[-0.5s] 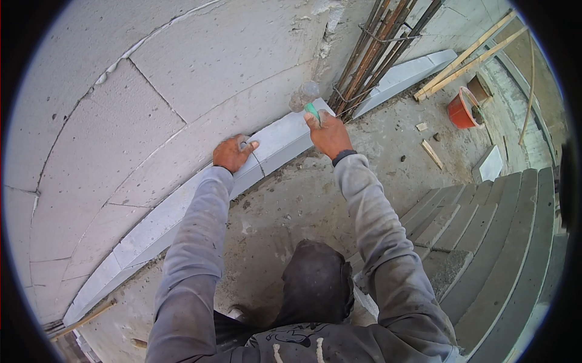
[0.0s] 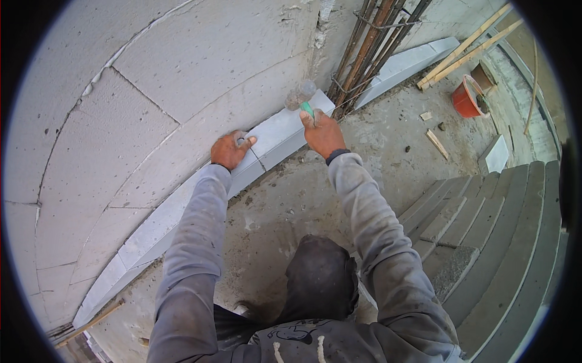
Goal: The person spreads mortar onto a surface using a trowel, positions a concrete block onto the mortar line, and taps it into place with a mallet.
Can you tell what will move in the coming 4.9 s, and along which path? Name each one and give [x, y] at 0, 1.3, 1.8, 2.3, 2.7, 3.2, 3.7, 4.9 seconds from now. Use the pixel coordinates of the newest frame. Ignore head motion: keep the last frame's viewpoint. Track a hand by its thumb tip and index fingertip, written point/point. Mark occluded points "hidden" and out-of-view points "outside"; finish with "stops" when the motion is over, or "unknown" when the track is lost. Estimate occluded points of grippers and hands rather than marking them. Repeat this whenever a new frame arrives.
green-handled mallet: [306, 105] [292, 123] [352, 182] [341, 206] [344, 206] stops
left hand: [253, 141]/[242, 137] [250, 141]/[240, 138] [250, 141]/[241, 138] [248, 142]/[237, 139] [251, 143]/[241, 138] [250, 143]/[241, 138] [249, 143]/[241, 138] [240, 154]/[230, 142]
right hand: [300, 114]/[309, 116] [294, 131]/[299, 138] [345, 176]/[342, 184] [330, 206]/[335, 216] [333, 206]/[334, 218] [334, 206]/[332, 219] [330, 207]/[332, 217] [331, 211]/[331, 217]

